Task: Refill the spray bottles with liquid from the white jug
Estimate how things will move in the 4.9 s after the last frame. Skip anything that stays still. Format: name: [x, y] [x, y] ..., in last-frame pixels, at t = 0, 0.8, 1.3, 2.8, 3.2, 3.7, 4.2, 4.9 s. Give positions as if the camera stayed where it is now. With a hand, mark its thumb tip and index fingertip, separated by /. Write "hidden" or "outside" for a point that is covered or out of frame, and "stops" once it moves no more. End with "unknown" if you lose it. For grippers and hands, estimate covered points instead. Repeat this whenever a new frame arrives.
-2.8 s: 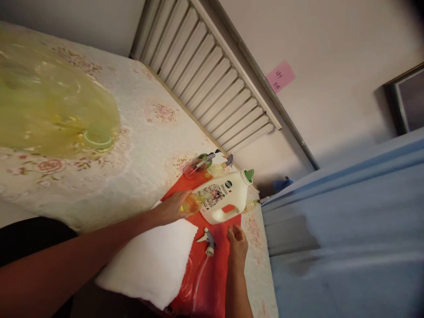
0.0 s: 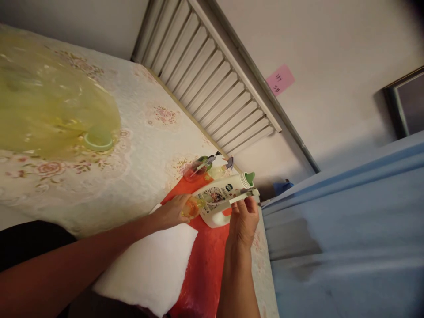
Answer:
translucent yellow spray bottle: [192, 208] [192, 207] [192, 208] hidden [203, 258] outside outside outside
gray and white trigger spray head: [246, 193] [223, 192] [207, 197] [223, 195] [241, 226] [275, 276] [289, 296] outside
right hand: [240, 196]/[244, 191] [217, 197]/[221, 190] [204, 201]/[208, 194] [215, 205]/[218, 198] [234, 240]/[228, 224] [269, 294]/[263, 271] outside/[273, 298] outside

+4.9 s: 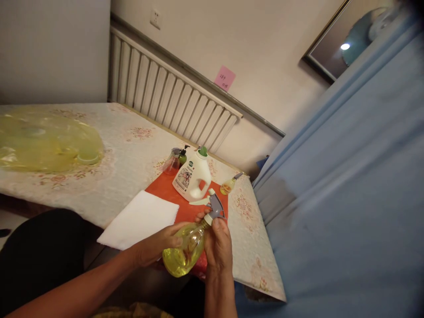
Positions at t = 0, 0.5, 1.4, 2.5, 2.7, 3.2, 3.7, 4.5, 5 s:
translucent yellow spray bottle: [184, 250] [182, 249] [184, 241] [192, 229] [191, 229] [192, 228] [192, 229] hidden hidden
gray and white trigger spray head: [215, 207] [213, 209] [208, 214] [204, 214] [204, 214] [204, 214] [204, 214] stops
left hand: [186, 241]/[198, 229] [185, 241]/[197, 227] [184, 253]/[191, 222] [194, 236]/[195, 219] [192, 241]/[194, 216] [196, 231]/[202, 218] [197, 228]/[201, 221] [201, 221]/[200, 212] [198, 220]/[203, 219]
right hand: [215, 218]/[209, 213] [210, 219]/[205, 216] [198, 222]/[201, 218] [197, 219]/[199, 217] [198, 220]/[199, 216] [198, 220]/[200, 218] [197, 219]/[201, 219] [197, 217]/[201, 220] [201, 219]/[201, 220]

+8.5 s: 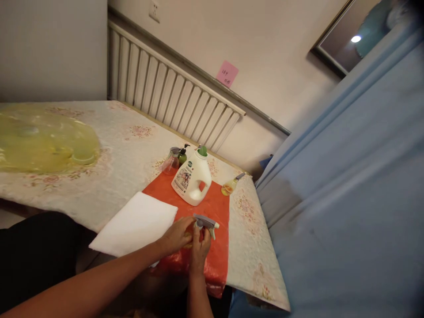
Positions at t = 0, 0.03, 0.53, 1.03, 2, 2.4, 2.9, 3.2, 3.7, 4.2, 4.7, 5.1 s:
translucent yellow spray bottle: [189, 238] [189, 238] [189, 238] [189, 238] [189, 236] [190, 235] [191, 234] [201, 230] [229, 204] [229, 195] stops
gray and white trigger spray head: [205, 223] [205, 223] [205, 222] [205, 222] [206, 223] [206, 223] [207, 223] [222, 218] [244, 195] [241, 187] stops
left hand: [194, 235]/[200, 223] [193, 235]/[200, 224] [192, 236]/[199, 224] [192, 234]/[199, 224] [188, 243]/[195, 221] [166, 213]/[170, 210] [162, 212]/[162, 213] stops

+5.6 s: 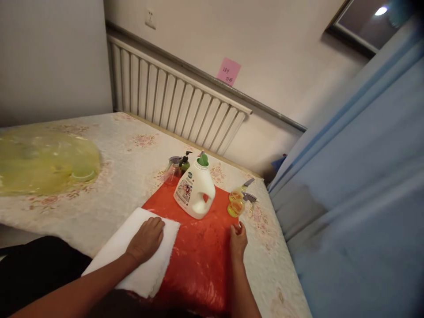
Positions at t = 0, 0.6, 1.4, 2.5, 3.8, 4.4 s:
white cloth: [137, 253] [137, 253] [137, 253] [137, 253] [135, 292] [185, 293]
left hand: [161, 229]/[163, 231] [161, 229]/[163, 231] [159, 230]/[162, 232] [160, 230]/[163, 230] [127, 298]/[144, 292] [179, 283]/[190, 265]
right hand: [233, 225]/[239, 221] [226, 247]/[230, 239] [206, 258]/[212, 247] [215, 261]/[216, 253] unknown

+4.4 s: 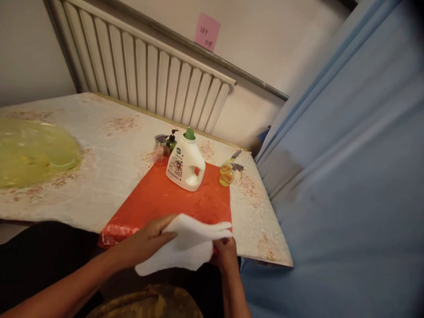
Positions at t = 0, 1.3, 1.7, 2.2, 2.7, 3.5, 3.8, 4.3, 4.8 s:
white cloth: [185, 243] [202, 220] [202, 220] [203, 220] [206, 224] [183, 241] [140, 239] [139, 225] [139, 226]
left hand: [178, 233]/[186, 221] [196, 214]/[198, 205] [191, 206]/[188, 201] [193, 208]/[193, 205] [202, 219]/[207, 217] [163, 246]/[170, 238] [127, 223]/[132, 223] [125, 207]/[132, 204] [127, 205]/[131, 196]
right hand: [212, 233]/[211, 231] [201, 212]/[203, 200] [202, 212]/[203, 201] [202, 213]/[203, 201] [217, 209]/[223, 197] [207, 229]/[202, 226] [172, 218]/[165, 216] [162, 202]/[159, 201] [162, 199]/[159, 193]

